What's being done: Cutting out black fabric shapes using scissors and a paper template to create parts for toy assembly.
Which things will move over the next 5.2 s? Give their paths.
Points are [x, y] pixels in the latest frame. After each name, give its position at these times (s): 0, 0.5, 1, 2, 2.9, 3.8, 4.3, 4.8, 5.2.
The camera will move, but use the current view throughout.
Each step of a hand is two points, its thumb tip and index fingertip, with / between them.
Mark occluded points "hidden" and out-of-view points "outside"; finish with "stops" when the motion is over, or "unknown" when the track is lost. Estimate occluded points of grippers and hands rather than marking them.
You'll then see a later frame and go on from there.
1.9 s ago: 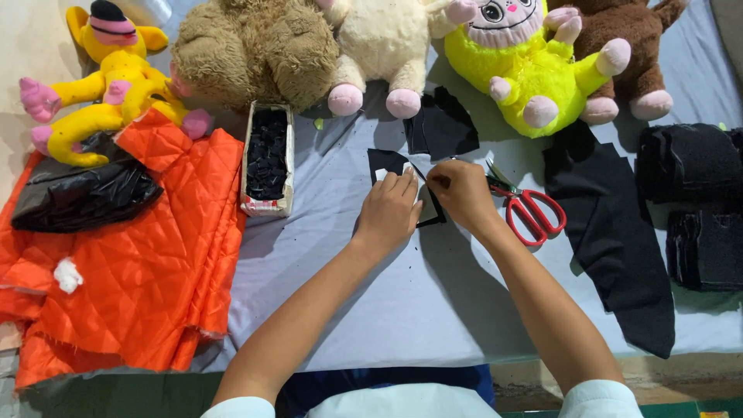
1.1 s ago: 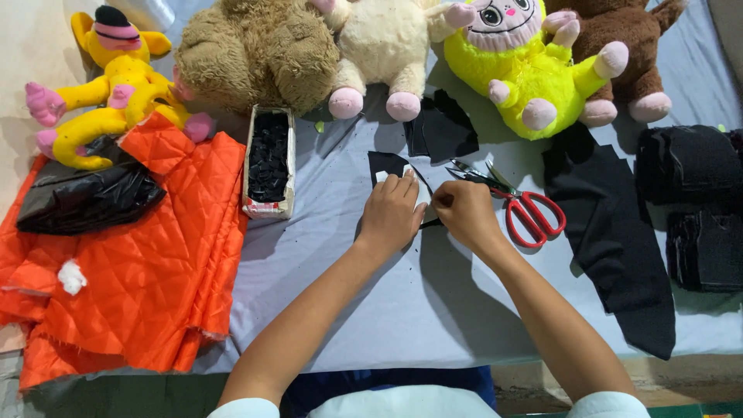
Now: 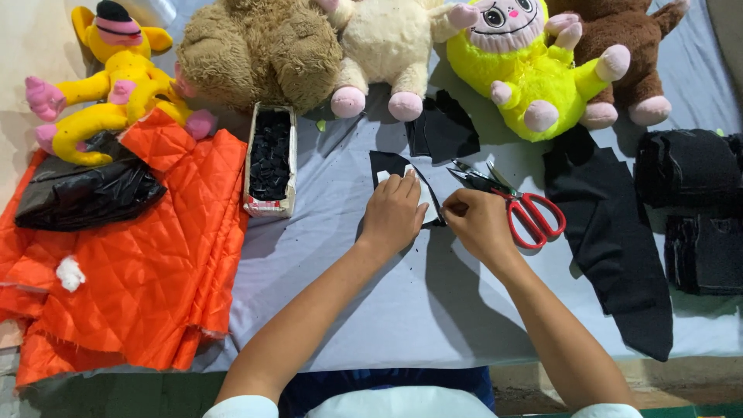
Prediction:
left hand: [428, 203]/[418, 183] [424, 201]/[417, 183] [380, 209]/[410, 189] [382, 217]/[404, 193] [382, 206]/[411, 190] [381, 210]/[407, 192] [384, 207]/[407, 193] [380, 216]/[411, 186] [390, 217]/[406, 204]
right hand: [448, 211]/[442, 206] [456, 220]/[449, 211] [427, 226]/[418, 223] [416, 230]/[402, 229] [456, 215]/[447, 211] [405, 233]/[396, 230] [378, 238]/[378, 240] [430, 246]/[414, 229] [430, 255]/[417, 235]

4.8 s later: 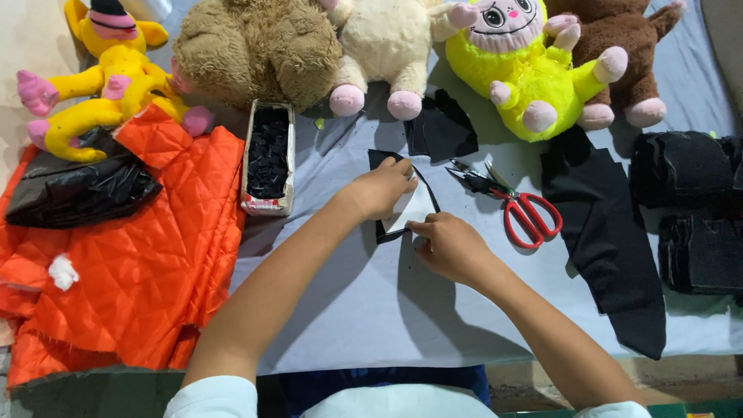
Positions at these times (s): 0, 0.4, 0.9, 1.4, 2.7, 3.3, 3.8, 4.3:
small yellow-green tailor's chalk: hidden hidden hidden [433, 164] [395, 171] [393, 168] stops
left hand: [378, 215]/[410, 185] [389, 215]/[404, 203] [416, 208]/[415, 184] [407, 212]/[414, 185] [406, 222]/[395, 191] [409, 221]/[387, 175] [400, 225]/[409, 184] [401, 222]/[416, 184]
right hand: [429, 245]/[413, 228] [429, 254]/[416, 233] [432, 252]/[417, 238] [438, 165]/[430, 158] [400, 173]/[393, 170] [394, 168]/[390, 167] [397, 160]/[390, 157] [397, 175]/[392, 173]

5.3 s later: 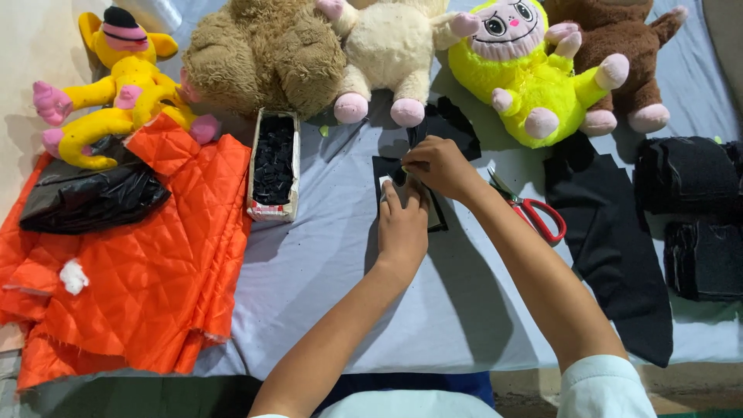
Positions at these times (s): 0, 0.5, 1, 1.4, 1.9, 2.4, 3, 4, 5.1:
small yellow-green tailor's chalk: [404, 170] hidden hidden hidden hidden hidden hidden hidden [435, 137]
left hand: [416, 221]/[412, 225] [412, 230]/[402, 237] [404, 239]/[403, 252] [428, 220]/[414, 195] [412, 230]/[416, 219] [417, 229]/[417, 214] [423, 229]/[415, 207] [426, 233]/[418, 217] [420, 220]/[423, 198]
right hand: [409, 167]/[403, 165] [393, 172]/[387, 170] [370, 172]/[371, 175] [383, 175]/[382, 175] [382, 190]/[383, 191] [385, 193]/[386, 194] [383, 181]/[383, 181] [377, 185]/[380, 187] [442, 139]/[440, 128]

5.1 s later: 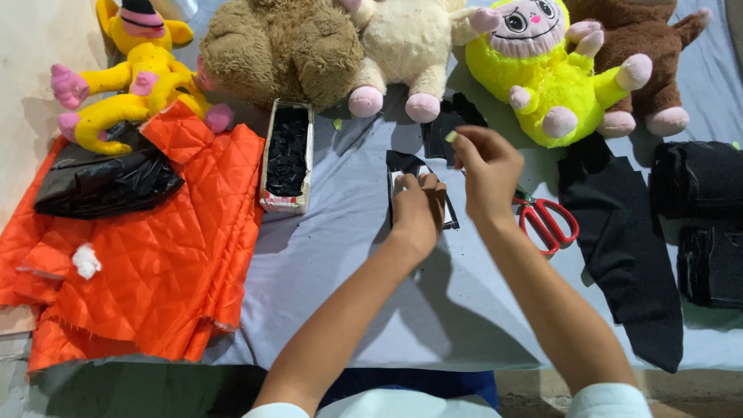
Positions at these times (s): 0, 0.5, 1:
small yellow-green tailor's chalk: [450, 136] [433, 172] [412, 177]
left hand: [430, 220]/[434, 198] [409, 197]/[422, 188] [391, 171]/[381, 165]
right hand: [458, 138]/[456, 127] [438, 175]/[441, 169] [418, 178]/[415, 176]

